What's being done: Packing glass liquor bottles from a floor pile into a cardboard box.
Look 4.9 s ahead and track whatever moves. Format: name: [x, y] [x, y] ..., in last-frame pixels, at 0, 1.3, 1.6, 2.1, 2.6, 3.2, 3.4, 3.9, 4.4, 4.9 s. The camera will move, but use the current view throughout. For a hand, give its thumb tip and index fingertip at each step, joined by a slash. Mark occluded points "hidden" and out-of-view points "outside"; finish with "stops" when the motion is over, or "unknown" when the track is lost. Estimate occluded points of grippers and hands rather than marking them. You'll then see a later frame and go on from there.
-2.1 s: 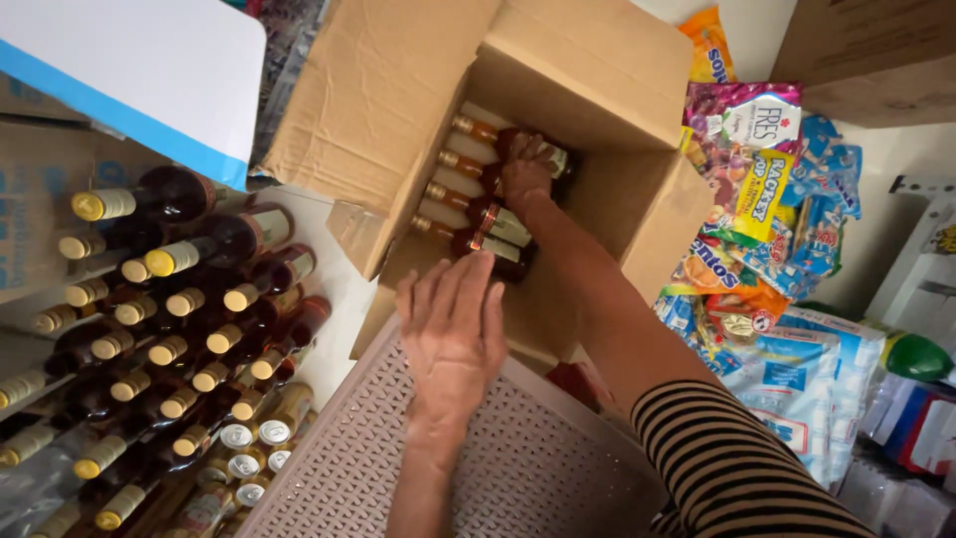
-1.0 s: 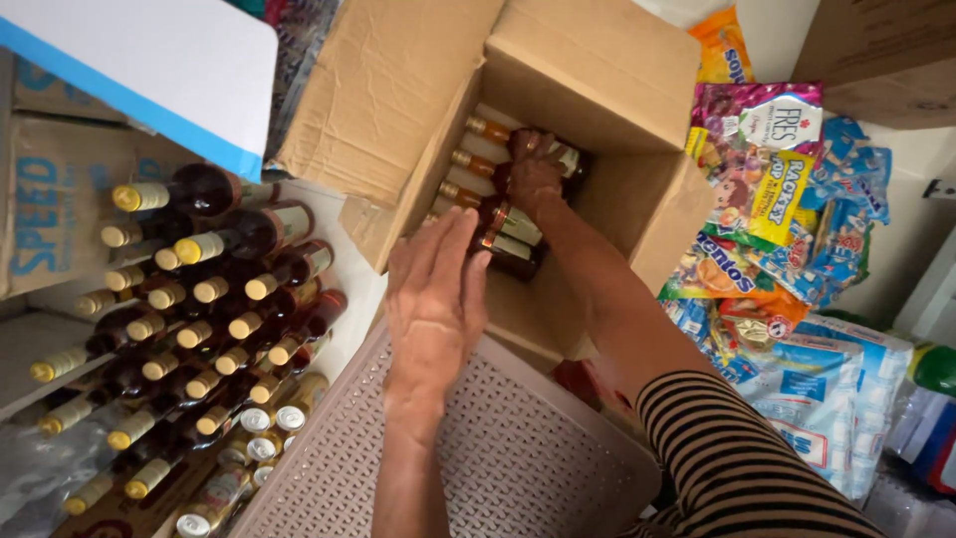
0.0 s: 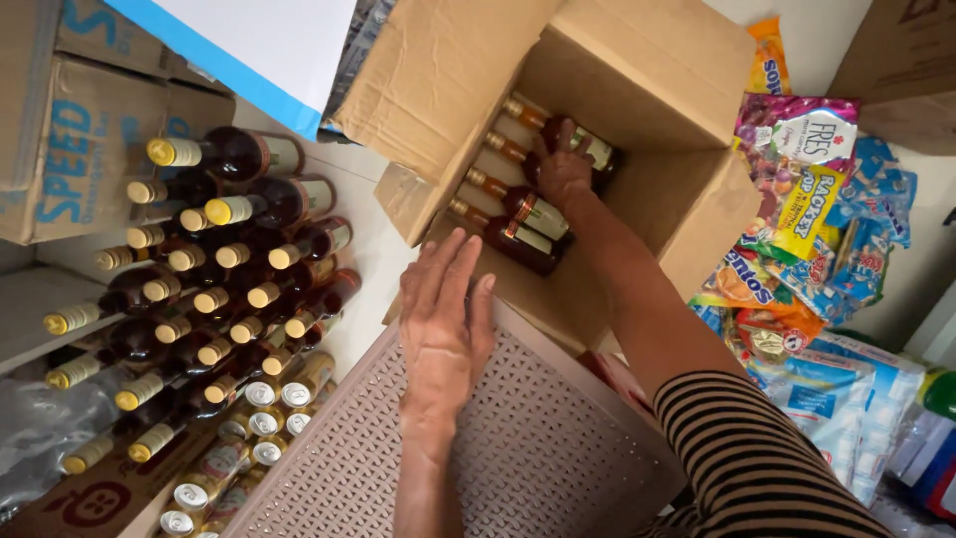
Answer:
pink perforated plastic tray: [471, 456] [468, 447] [465, 444] [461, 449] [438, 485] [414, 533] outside outside outside [395, 522]
small amber liquor bottle with gold cap: [511, 235] [507, 224] [507, 226] [501, 234] [500, 263] hidden hidden hidden [485, 267] [484, 260]
left hand: [489, 279]/[475, 240] [483, 273]/[469, 244] [487, 271]/[476, 241] [486, 275]/[476, 245] [481, 283]/[473, 258] [473, 301]/[465, 279] [476, 304]/[468, 283] [486, 318]/[475, 290] [459, 314]/[425, 277] [454, 307]/[420, 269]
right hand: [538, 168]/[535, 136] [509, 240]/[476, 215] [504, 234]/[478, 212] [494, 247]/[472, 221] [502, 254]/[491, 217] [520, 262]/[507, 231] [530, 266]/[519, 234] [515, 284]/[507, 256] [518, 255]/[519, 217] [510, 265]/[498, 224]

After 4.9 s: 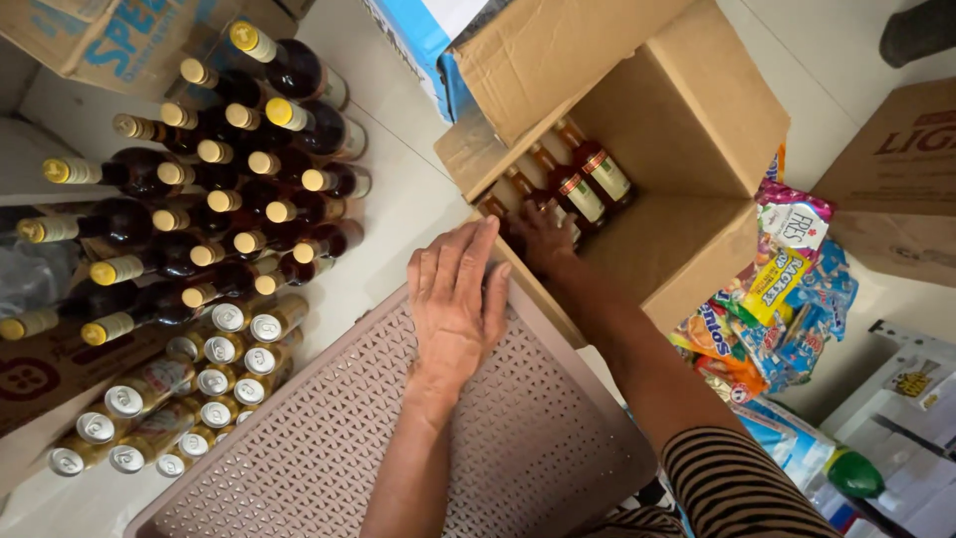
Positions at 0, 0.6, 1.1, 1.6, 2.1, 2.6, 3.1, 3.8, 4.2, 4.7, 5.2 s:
pink perforated plastic tray: [411, 456] [419, 458] [490, 413] [511, 398] [509, 395] [510, 383] [510, 393] [507, 382] [508, 389] [510, 379] [510, 380]
small amber liquor bottle with gold cap: [569, 187] [569, 187] [569, 187] [569, 187] [588, 153] [596, 150] [629, 128] [629, 128] [624, 129] [635, 113] [635, 113]
small amber liquor bottle with gold cap: [521, 235] [532, 232] [559, 200] [559, 200] [559, 200] [559, 200] [563, 194] [567, 185] [579, 176] [560, 187] [562, 183]
left hand: [506, 266]/[490, 219] [505, 261]/[491, 219] [511, 246]/[501, 203] [519, 246]/[509, 203] [519, 242]/[508, 202] [525, 237]/[517, 200] [533, 242]/[528, 203] [536, 238]/[532, 203] [532, 237]/[529, 203] [540, 233]/[535, 199] [541, 236]/[537, 201]
right hand: [519, 253]/[516, 211] [531, 248]/[522, 214] [546, 189]/[572, 160] [527, 207]/[563, 164] [568, 178]/[584, 150] [572, 175]/[585, 157] [506, 194]/[508, 191] [503, 190]/[506, 190] [527, 159]/[543, 156] [494, 185]/[498, 171] [499, 187]/[500, 174]

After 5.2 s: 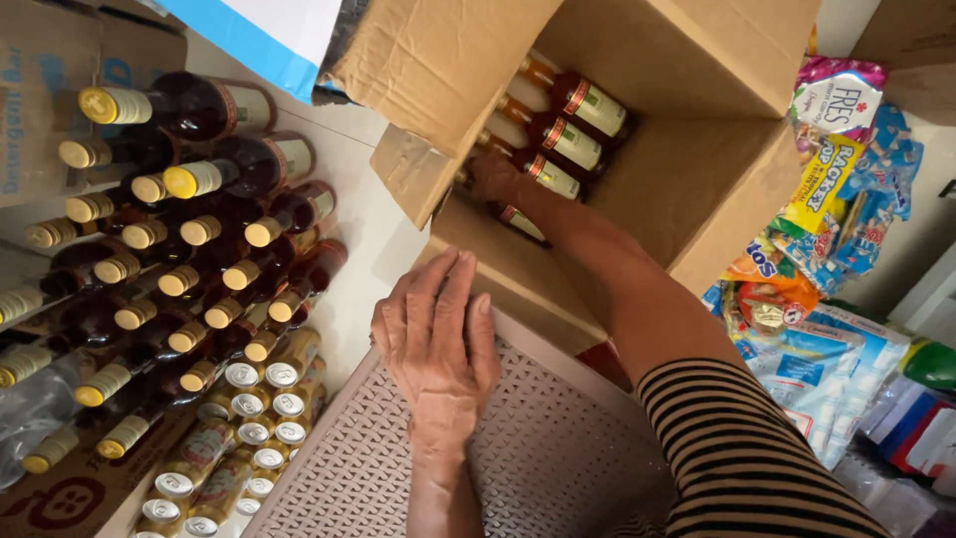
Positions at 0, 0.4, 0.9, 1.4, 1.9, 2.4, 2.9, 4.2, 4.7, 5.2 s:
pink perforated plastic tray: [466, 478] [469, 478] [472, 483] [468, 478] [479, 474] [484, 460] [483, 458] [486, 449] [490, 481] [485, 472]
left hand: [480, 294]/[466, 257] [481, 290]/[466, 255] [486, 290]/[468, 254] [485, 287]/[470, 251] [489, 289]/[475, 252] [490, 282]/[476, 247] [487, 284]/[471, 247] [495, 282]/[479, 243] [497, 293]/[483, 258] [497, 289]/[484, 253]
right hand: [469, 188]/[468, 173] [472, 175]/[473, 165] [495, 156]/[494, 145] [504, 146]/[502, 135] [519, 130]/[523, 119] [521, 127]/[519, 102] [545, 83]/[546, 80] [497, 149]/[492, 116] [495, 175]/[493, 149] [533, 155]/[543, 103]

